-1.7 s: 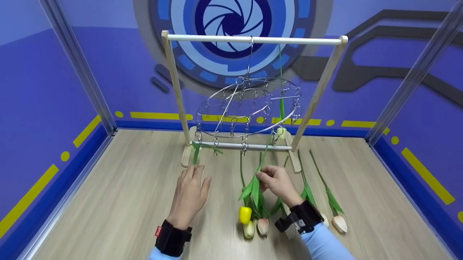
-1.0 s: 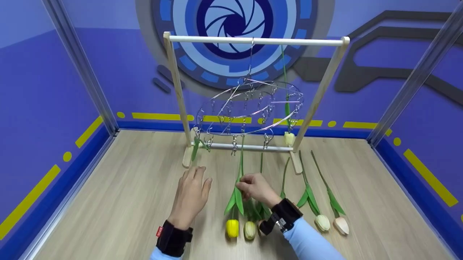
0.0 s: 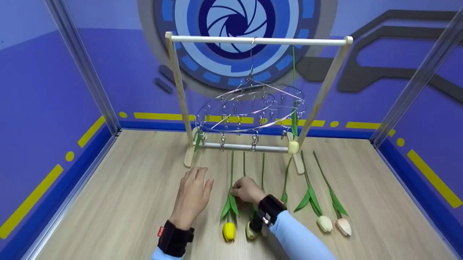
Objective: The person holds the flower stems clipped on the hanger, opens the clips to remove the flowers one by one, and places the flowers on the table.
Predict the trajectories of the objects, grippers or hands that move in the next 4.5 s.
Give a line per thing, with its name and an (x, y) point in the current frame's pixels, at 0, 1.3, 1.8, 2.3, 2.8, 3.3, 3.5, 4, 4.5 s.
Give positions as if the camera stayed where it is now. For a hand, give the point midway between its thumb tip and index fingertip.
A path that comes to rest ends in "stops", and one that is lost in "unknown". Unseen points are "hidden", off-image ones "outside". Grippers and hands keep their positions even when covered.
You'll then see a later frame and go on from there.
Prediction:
bright yellow tulip: (231, 199) (240, 203) stops
pale yellow tulip: (294, 116) (294, 116) (294, 116) (294, 116) (294, 116) (294, 116) (312, 132) (310, 135) (310, 139)
left hand: (213, 176) (215, 177) (224, 177) (237, 176) (258, 173) (280, 171) (284, 169) (286, 165) (280, 157)
right hand: (234, 196) (246, 196) (271, 189) (292, 171) (307, 141) (306, 130) (303, 129) (298, 133) (290, 143)

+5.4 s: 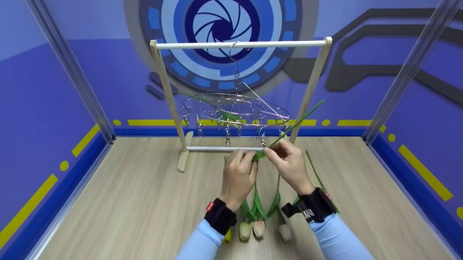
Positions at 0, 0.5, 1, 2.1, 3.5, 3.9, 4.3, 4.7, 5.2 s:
pale yellow tulip: (275, 142) (268, 143) (263, 145) (252, 146) (245, 149) stops
left hand: (259, 159) (255, 160) (254, 160) (253, 158) (252, 164) (250, 162) (248, 163) (248, 165) (249, 168)
right hand: (269, 154) (268, 149) (260, 139) (257, 146) (253, 146) stops

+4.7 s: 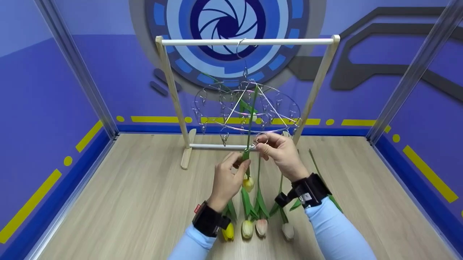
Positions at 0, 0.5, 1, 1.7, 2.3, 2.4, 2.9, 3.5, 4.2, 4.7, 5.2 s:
pale yellow tulip: (248, 148) (249, 150) (249, 151) (249, 152) (248, 154) (248, 154) (247, 154) (243, 156) (232, 163) (221, 169) (215, 173)
left hand: (252, 163) (253, 167) (253, 167) (253, 168) (251, 169) (251, 170) (249, 171) (243, 174) (231, 179) (219, 180) (212, 184)
right hand: (258, 147) (258, 147) (259, 147) (260, 147) (260, 148) (260, 148) (261, 147) (262, 147) (266, 141) (274, 136) (278, 138)

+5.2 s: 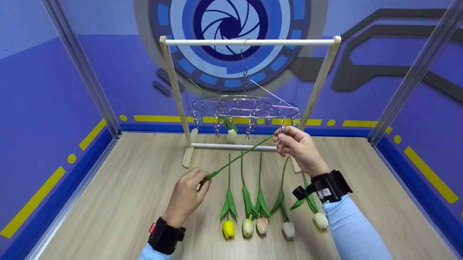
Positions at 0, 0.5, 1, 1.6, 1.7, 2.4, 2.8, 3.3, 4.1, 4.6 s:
pale yellow tulip: (217, 172) (212, 177) (205, 178) (203, 180) (204, 180) (205, 186) (204, 189) (205, 190) stops
left hand: (214, 182) (206, 189) (204, 192) (206, 192) (207, 192) (208, 197) (208, 200) (209, 203) (209, 202) (206, 197)
right hand: (279, 138) (278, 146) (273, 152) (265, 163) (265, 166) (262, 176) (259, 182) (256, 184) (257, 183) (260, 180)

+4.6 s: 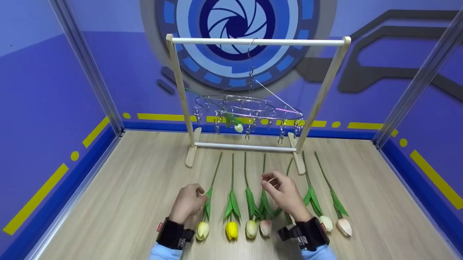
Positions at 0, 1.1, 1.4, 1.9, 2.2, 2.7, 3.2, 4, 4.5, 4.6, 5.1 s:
white tulip: (230, 118) (230, 118) (230, 118) (230, 118) (230, 118) (230, 118) (230, 118) (212, 148) (221, 151) (221, 152) (217, 163)
round metal clip hanger: (248, 108) (248, 108) (251, 109) (259, 108) (261, 107) (262, 106) (261, 108) (263, 107) (260, 110) stops
left hand: (209, 197) (199, 119) (207, 116) (222, 125) (238, 132) (265, 136) (251, 146) (216, 148) (229, 152) (230, 152) (228, 163)
right hand: (264, 182) (275, 143) (281, 141) (276, 148) (270, 147) (278, 130) (291, 127) (300, 124) (302, 125) (304, 125) (306, 131)

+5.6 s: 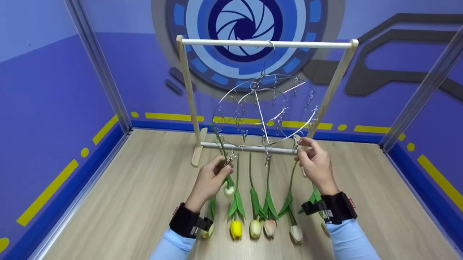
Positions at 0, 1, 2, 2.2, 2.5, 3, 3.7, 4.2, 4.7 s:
white tulip: (226, 163) (236, 167) (237, 170) (239, 170) (239, 171) stops
left hand: (235, 167) (244, 167) (245, 169) (245, 173) (244, 177) (244, 181) stops
right hand: (301, 147) (261, 168) (251, 161) (250, 161) (251, 161) (252, 160) (254, 161) stops

